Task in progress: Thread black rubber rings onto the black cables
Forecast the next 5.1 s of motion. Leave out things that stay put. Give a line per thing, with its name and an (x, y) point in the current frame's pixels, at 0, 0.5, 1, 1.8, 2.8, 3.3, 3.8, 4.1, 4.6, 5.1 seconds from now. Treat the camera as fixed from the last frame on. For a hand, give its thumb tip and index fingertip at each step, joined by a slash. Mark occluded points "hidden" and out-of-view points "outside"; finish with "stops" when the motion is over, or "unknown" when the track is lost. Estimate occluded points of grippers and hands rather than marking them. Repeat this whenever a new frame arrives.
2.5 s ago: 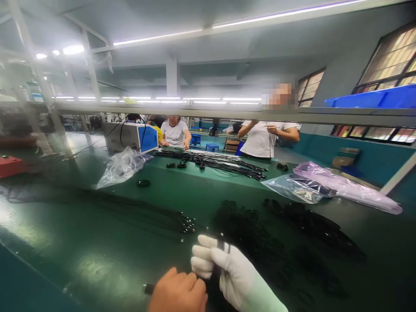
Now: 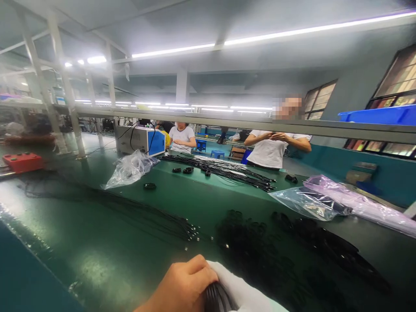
black cable: (216, 296) (214, 293) (209, 294) (258, 258) (244, 258) (232, 271) (220, 283) (225, 267) (240, 273) (224, 282)
black rubber ring: hidden hidden hidden hidden hidden hidden hidden (220, 282) (238, 274) (224, 282)
left hand: (201, 285)/(218, 290) (208, 278)/(208, 265) (203, 274)/(202, 278) (219, 255)/(218, 263) unknown
right hand: outside/(201, 283) (207, 299)/(194, 302) (196, 305)/(194, 305) (243, 253)/(243, 249) (232, 258)/(226, 256) unknown

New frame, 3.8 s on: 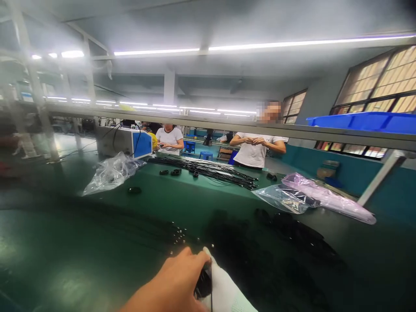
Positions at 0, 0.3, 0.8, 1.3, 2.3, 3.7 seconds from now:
black cable: (203, 283) (208, 266) (220, 270) (206, 280) (196, 273) (196, 281)
black rubber ring: hidden (203, 282) (218, 271) (206, 280) (195, 274) (196, 282)
left hand: outside/(210, 272) (192, 289)/(199, 293) (200, 257)/(207, 244) (197, 264)/(212, 262) (185, 261)/(201, 250) (183, 263)/(192, 256)
right hand: (195, 309)/(192, 249) (202, 284)/(197, 261) (217, 294)/(201, 256) (211, 282)/(194, 274) (199, 284)/(191, 265) (203, 287)/(185, 276)

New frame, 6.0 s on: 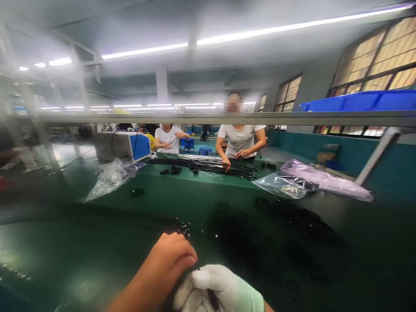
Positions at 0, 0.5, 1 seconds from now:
black cable: hidden (259, 250) (218, 277)
left hand: (191, 255)/(195, 266) (185, 244)/(186, 249) (202, 258)/(202, 267)
right hand: (191, 272)/(177, 306) (254, 227)/(238, 228) (224, 257)/(200, 261)

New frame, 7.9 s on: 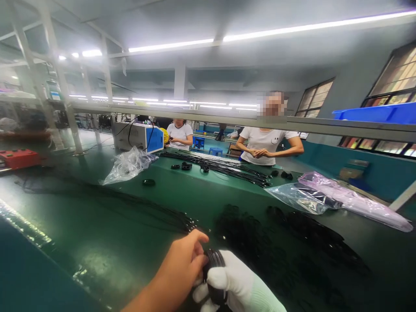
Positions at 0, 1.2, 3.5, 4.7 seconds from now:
black cable: (215, 274) (265, 247) (231, 259) (214, 257)
black rubber ring: hidden (219, 232) (216, 252) (212, 261)
left hand: (202, 261)/(209, 249) (214, 235)/(218, 234) (219, 249)/(213, 254) (216, 251)/(210, 251)
right hand: (208, 282)/(197, 274) (260, 234)/(251, 232) (217, 281)/(210, 251) (213, 274)/(209, 253)

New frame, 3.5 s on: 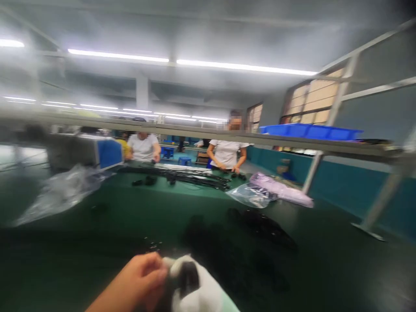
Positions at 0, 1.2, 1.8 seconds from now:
black cable: (187, 278) (170, 283) (169, 286)
black rubber ring: (170, 277) (167, 290) (167, 289)
left hand: (172, 273)/(167, 280) (173, 274)/(167, 277) (165, 283)/(167, 281)

